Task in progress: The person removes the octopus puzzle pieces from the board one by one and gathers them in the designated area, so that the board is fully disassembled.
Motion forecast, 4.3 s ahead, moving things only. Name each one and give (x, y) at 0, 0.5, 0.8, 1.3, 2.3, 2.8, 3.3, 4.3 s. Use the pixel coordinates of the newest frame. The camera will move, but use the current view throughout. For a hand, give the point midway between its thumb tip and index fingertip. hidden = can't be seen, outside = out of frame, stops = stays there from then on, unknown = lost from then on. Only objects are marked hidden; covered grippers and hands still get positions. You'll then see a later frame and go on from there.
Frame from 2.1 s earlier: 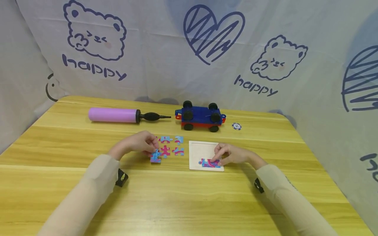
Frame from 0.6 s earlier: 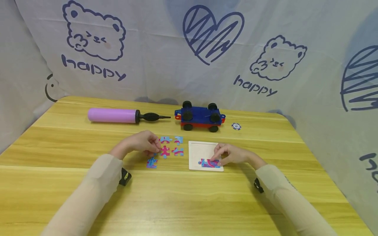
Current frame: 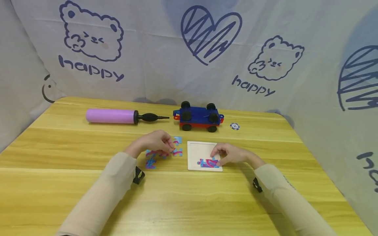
left hand: (172, 148) (184, 149) (190, 150) (197, 155) (199, 158) (199, 157) (201, 157) (198, 155)

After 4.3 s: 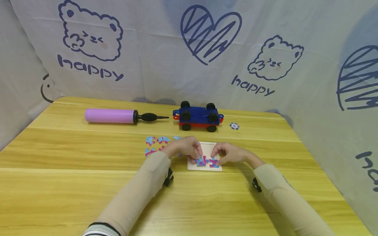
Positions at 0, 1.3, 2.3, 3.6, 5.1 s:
pink and blue edge puzzle piece: (201, 162) (177, 157) (164, 163) stops
left hand: (198, 155) (174, 151) (163, 157) (166, 155) (185, 155)

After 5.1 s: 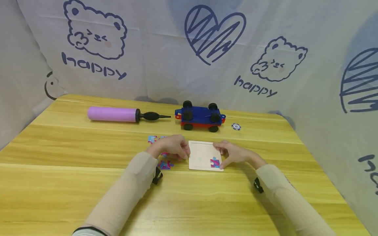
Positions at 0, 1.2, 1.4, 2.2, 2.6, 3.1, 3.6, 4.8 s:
pink and blue corner puzzle piece: (216, 163) (216, 163) (216, 163) (216, 163) (215, 162) (215, 161) (213, 162) (195, 159)
left hand: (186, 155) (206, 156) (207, 156) (207, 155) (209, 155) (210, 156) (209, 155) (193, 150)

